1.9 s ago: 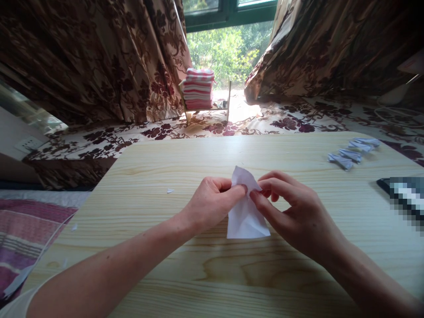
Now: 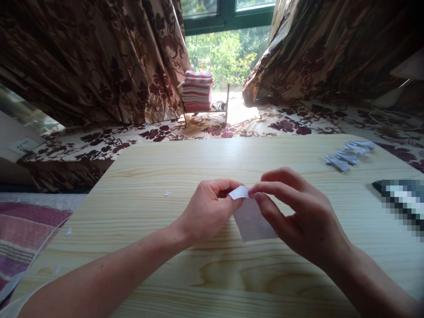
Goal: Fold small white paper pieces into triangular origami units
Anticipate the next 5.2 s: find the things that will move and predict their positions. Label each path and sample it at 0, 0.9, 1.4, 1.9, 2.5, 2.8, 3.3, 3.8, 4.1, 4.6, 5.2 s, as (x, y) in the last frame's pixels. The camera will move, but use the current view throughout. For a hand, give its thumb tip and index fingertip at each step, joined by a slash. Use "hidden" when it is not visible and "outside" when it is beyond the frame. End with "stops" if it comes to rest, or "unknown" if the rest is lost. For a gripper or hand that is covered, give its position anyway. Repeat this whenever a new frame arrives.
small white paper sheet: (250, 215) (248, 203) (246, 202) (249, 206) (251, 218) (253, 214) (257, 194) (254, 173) (250, 179) (258, 158) (257, 173)
left hand: (249, 195)/(256, 200) (244, 195)/(258, 186) (240, 171)/(244, 182) (250, 189)/(255, 192) (252, 200)/(256, 207) (256, 200)/(260, 202) (232, 163)/(235, 174) (237, 164)/(230, 150) (248, 157)/(255, 158) (256, 144)/(249, 152) (259, 152)/(253, 162)
right hand: (259, 196)/(250, 195) (265, 194)/(258, 196) (251, 196)/(244, 193) (255, 189)/(254, 197) (259, 185)/(257, 195) (280, 170)/(272, 188) (265, 182)/(259, 191) (260, 192)/(261, 202) (269, 164)/(277, 173) (261, 154)/(257, 168) (266, 152)/(260, 156)

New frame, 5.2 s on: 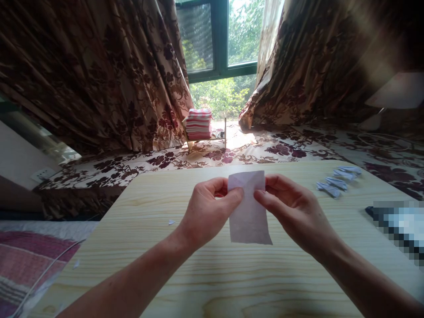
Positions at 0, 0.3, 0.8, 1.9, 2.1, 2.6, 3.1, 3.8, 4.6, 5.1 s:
small white paper sheet: (248, 208) (250, 212) (252, 215) (249, 210) (248, 211) (245, 213) (245, 210) (255, 209) (252, 215) (255, 218)
left hand: (247, 190)/(244, 198) (250, 195)/(244, 205) (249, 199)/(248, 208) (247, 196)/(253, 200) (244, 195)/(252, 199) (245, 196)/(250, 207) (244, 195)/(246, 203) (245, 200)/(243, 198) (250, 208)/(253, 207) (250, 208)/(260, 210)
right hand: (252, 191)/(250, 193) (249, 196)/(245, 192) (248, 198)/(239, 193) (254, 191)/(254, 196) (251, 195)/(251, 198) (251, 200)/(253, 203) (248, 200)/(249, 201) (253, 194)/(254, 198) (256, 196)/(251, 195) (258, 201)/(253, 201)

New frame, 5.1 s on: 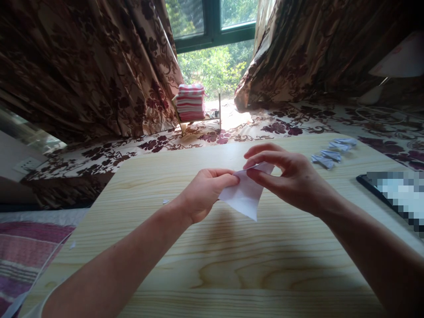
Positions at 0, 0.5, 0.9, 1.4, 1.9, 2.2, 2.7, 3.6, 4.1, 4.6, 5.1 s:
small white paper sheet: (246, 190) (246, 192) (244, 190) (241, 193) (244, 191) (240, 192) (242, 194) (245, 190) (245, 183) (233, 167) (240, 172)
left hand: (242, 180)/(252, 181) (243, 173)/(246, 181) (240, 173)/(245, 179) (241, 174)/(243, 179) (243, 175)/(248, 177) (241, 175)/(245, 178) (242, 178)/(250, 178) (243, 177)/(247, 176) (246, 184)/(251, 184) (238, 165)/(237, 164) (231, 158)/(230, 163)
right hand: (250, 172)/(245, 173) (252, 175)/(243, 176) (250, 174)/(244, 174) (246, 177)/(241, 178) (245, 172)/(244, 175) (250, 177)/(244, 180) (246, 175)/(240, 176) (244, 171)/(242, 173) (252, 157)/(252, 159) (242, 160)/(243, 167) (246, 167)/(249, 175)

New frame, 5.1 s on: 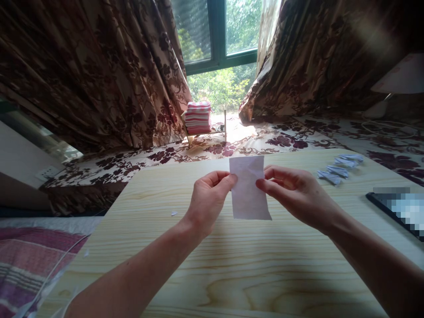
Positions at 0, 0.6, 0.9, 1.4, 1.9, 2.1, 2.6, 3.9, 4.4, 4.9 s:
small white paper sheet: (248, 188) (250, 195) (252, 195) (251, 196) (247, 190) (248, 190) (244, 196) (229, 264) (210, 280) (209, 270)
left hand: (240, 175)/(239, 179) (246, 181)/(245, 180) (250, 182)/(248, 182) (249, 183)/(254, 179) (244, 178)/(249, 177) (248, 183)/(252, 177) (245, 180)/(248, 178) (204, 247)/(211, 235) (193, 278)/(202, 273) (195, 280)/(202, 277)
right hand: (254, 184)/(257, 191) (255, 179)/(256, 183) (258, 180)/(256, 183) (256, 180)/(255, 184) (249, 188)/(247, 187) (249, 189)/(246, 185) (248, 184)/(248, 185) (234, 253)/(226, 253) (216, 272)/(216, 251) (222, 269)/(222, 247)

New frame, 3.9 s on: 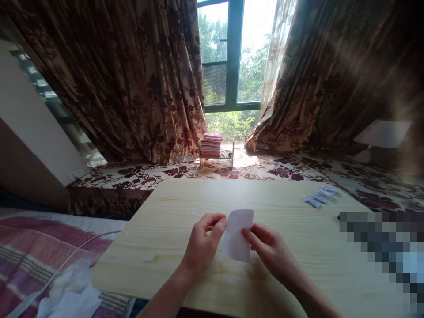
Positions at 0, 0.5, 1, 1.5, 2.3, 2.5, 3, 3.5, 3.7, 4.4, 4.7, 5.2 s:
small white paper sheet: (238, 235) (224, 249) (224, 242) (225, 245) (225, 258) (226, 260) (225, 262) (225, 266) (225, 267) (227, 270) (224, 271) (222, 267)
left hand: (224, 221)/(227, 219) (215, 242)/(219, 244) (216, 243)/(219, 246) (220, 246)/(220, 248) (221, 249)/(224, 251) (223, 249)/(225, 253) (223, 251)/(225, 257) (223, 252)/(226, 257) (224, 253)/(228, 257) (225, 253)/(228, 258) (223, 252)/(226, 255) (221, 250)/(226, 250)
right hand: (242, 227)/(235, 233) (229, 243)/(228, 233) (232, 243)/(232, 232) (230, 243)/(230, 233) (234, 243)/(233, 234) (234, 243)/(233, 235) (231, 246)/(232, 243) (235, 255)/(231, 250) (236, 255)/(229, 246) (233, 253)/(227, 249) (231, 256)/(222, 252) (229, 259)/(218, 253)

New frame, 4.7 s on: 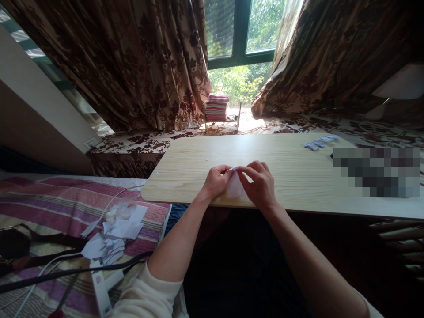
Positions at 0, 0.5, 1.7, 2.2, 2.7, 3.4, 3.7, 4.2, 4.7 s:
left hand: (235, 170)/(236, 175) (234, 169)/(236, 171) (233, 168)/(232, 165) (232, 168)/(232, 167) (234, 171)/(234, 170) (235, 172)/(234, 171) (234, 172)/(234, 174) stops
right hand: (241, 171)/(234, 171) (240, 173)/(231, 172) (244, 169)/(242, 174) stops

